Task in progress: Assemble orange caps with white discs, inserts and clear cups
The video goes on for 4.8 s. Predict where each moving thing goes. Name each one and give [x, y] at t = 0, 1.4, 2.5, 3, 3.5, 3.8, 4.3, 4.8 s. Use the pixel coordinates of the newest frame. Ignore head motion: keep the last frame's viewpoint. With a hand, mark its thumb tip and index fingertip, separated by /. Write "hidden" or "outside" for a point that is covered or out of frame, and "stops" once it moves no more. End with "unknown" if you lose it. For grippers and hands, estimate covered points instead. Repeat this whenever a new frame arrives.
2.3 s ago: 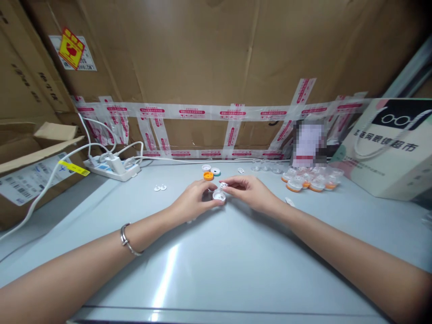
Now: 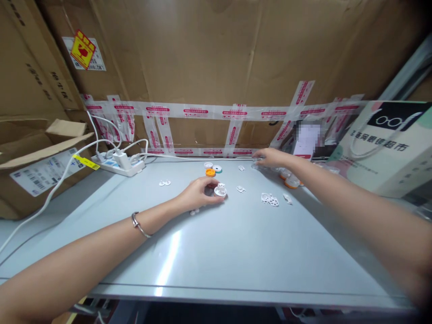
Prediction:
orange cap with white insert: [221, 191] [220, 192] [219, 194] [221, 192] [221, 176] [226, 180] [228, 179] [224, 190]
clear plastic cup: [257, 164] [221, 186] [220, 188] [221, 185] [217, 167] [223, 169] [224, 168] [222, 181]
left hand: [225, 200]/[222, 188] [223, 198]/[221, 192] [224, 199]/[222, 195] [224, 198]/[221, 196] [224, 179]/[227, 175] [230, 179]/[233, 177] [230, 178]/[234, 177] [220, 185]/[230, 171]
right hand: [257, 164]/[251, 160] [223, 190]/[218, 186] [221, 192]/[219, 188] [218, 191]/[221, 184] [229, 176]/[224, 179] [231, 178]/[226, 179] [231, 175]/[226, 179] [230, 185]/[222, 182]

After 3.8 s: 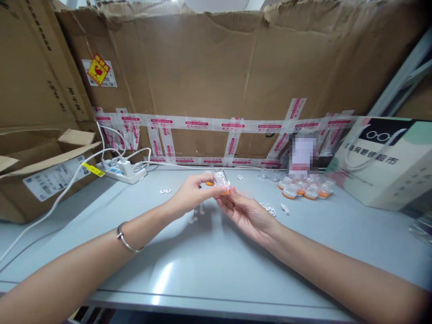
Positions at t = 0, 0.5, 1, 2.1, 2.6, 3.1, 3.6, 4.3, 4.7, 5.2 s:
orange cap with white insert: [223, 189] [225, 188] [220, 199] [221, 198] [223, 199] [223, 194] stops
clear plastic cup: [220, 179] [221, 178] [219, 190] [214, 198] [216, 199] [216, 195] stops
left hand: [226, 188]/[229, 187] [226, 188]/[230, 187] [217, 194]/[227, 181] [215, 192]/[212, 201] [214, 196]/[215, 197] [216, 191]/[216, 195] [216, 195]/[221, 187] [216, 190]/[221, 181] [219, 190]/[216, 193] [217, 184]/[214, 191]
right hand: [228, 187]/[223, 188] [228, 184]/[223, 188] [226, 194]/[219, 191] [218, 201]/[211, 193] [219, 202]/[213, 191] [219, 199]/[215, 187] [222, 195]/[215, 189] [223, 194]/[218, 187] [220, 199]/[216, 188] [220, 196]/[218, 186]

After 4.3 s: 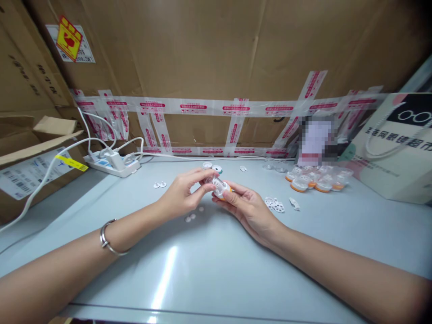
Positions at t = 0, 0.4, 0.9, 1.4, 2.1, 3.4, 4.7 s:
clear plastic cup: [217, 184] [217, 189] [217, 188] [223, 175] [220, 175] [216, 185] [219, 183]
left hand: [214, 185]/[221, 175] [218, 185]/[216, 189] [216, 178]/[213, 187] [226, 188]/[230, 179] [228, 186]/[224, 181] [220, 193]/[220, 183] [220, 180]/[223, 173]
right hand: [223, 191]/[217, 182] [220, 196]/[215, 183] [219, 193]/[218, 181] [227, 188]/[229, 180] [230, 183]/[226, 185] [226, 193]/[217, 183] [228, 187]/[218, 186]

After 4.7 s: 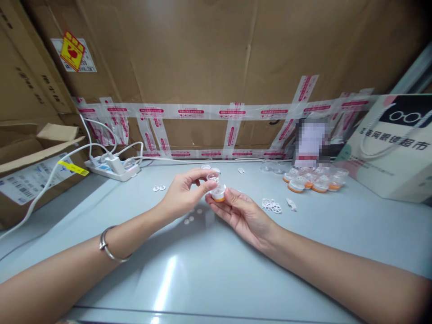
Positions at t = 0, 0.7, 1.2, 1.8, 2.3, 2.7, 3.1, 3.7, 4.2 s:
left hand: [216, 182]/[219, 176] [215, 182]/[221, 175] [215, 183]/[217, 176] [214, 195]/[213, 189] [211, 193]/[220, 185] [221, 192]/[221, 183] [221, 189]/[229, 186] stops
right hand: [224, 189]/[214, 188] [224, 189]/[218, 191] [225, 189]/[216, 184] [219, 194]/[212, 187] [219, 191]/[212, 192] [223, 187]/[220, 184] [225, 187]/[221, 188] [226, 186]/[221, 187] [223, 191]/[223, 190]

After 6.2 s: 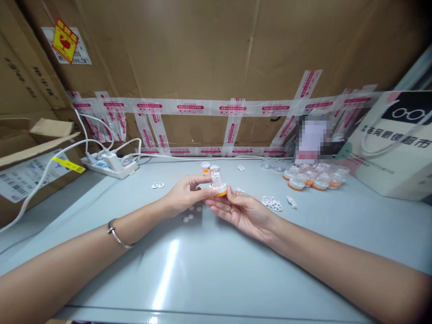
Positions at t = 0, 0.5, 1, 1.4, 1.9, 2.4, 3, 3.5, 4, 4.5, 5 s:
orange cap with white insert: [219, 189] [219, 187] [220, 186] [220, 185] [218, 185] [221, 186] [220, 187] [216, 193] [214, 202] [217, 197] [274, 178]
clear plastic cup: [216, 177] [215, 177] [214, 176] [213, 176] [213, 178] [217, 176] [219, 176] [215, 180] [213, 189] [217, 184] [276, 168]
left hand: [220, 190]/[229, 187] [219, 189]/[220, 183] [220, 187]/[218, 180] [222, 187]/[218, 183] [222, 185]/[214, 186] [221, 186]/[224, 178] [218, 189]/[219, 178] [213, 196]/[219, 171] [214, 201]/[214, 189] [217, 200]/[218, 176] [215, 200]/[217, 177]
right hand: [222, 190]/[219, 193] [223, 190]/[219, 188] [226, 185]/[223, 181] [225, 185]/[225, 183] [224, 187]/[225, 182] [227, 186]/[223, 178] [227, 184]/[220, 183] [224, 189]/[215, 188] [218, 197]/[208, 198] [221, 192]/[214, 189] [271, 178]/[271, 171]

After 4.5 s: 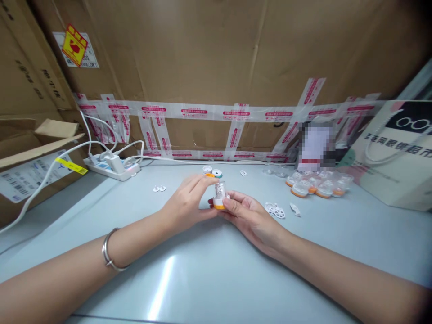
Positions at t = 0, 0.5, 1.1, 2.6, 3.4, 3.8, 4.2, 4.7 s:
orange cap with white insert: [220, 203] [277, 185] [323, 198] stops
clear plastic cup: [220, 190] [279, 175] [326, 189] stops
white perforated disc: [163, 188] [163, 188] [163, 188] [161, 189] [224, 212] [223, 213] [223, 215] [225, 217]
small white plastic insert: [241, 197] [241, 197] [241, 197] [232, 213] [228, 214] [225, 216] [225, 217] [228, 218]
left hand: [220, 207]/[221, 182] [218, 206]/[220, 183] [208, 193]/[212, 182] [162, 186]/[161, 189] [222, 213]/[224, 214] [222, 216]/[225, 214] [204, 183]/[211, 176] [206, 181]/[205, 183]
right hand: [224, 198]/[217, 195] [274, 185]/[275, 178] [318, 200]/[329, 197] [237, 214]/[231, 214] [231, 216]/[228, 213] [226, 219]/[225, 216] [225, 220]/[221, 214] [228, 221]/[224, 217]

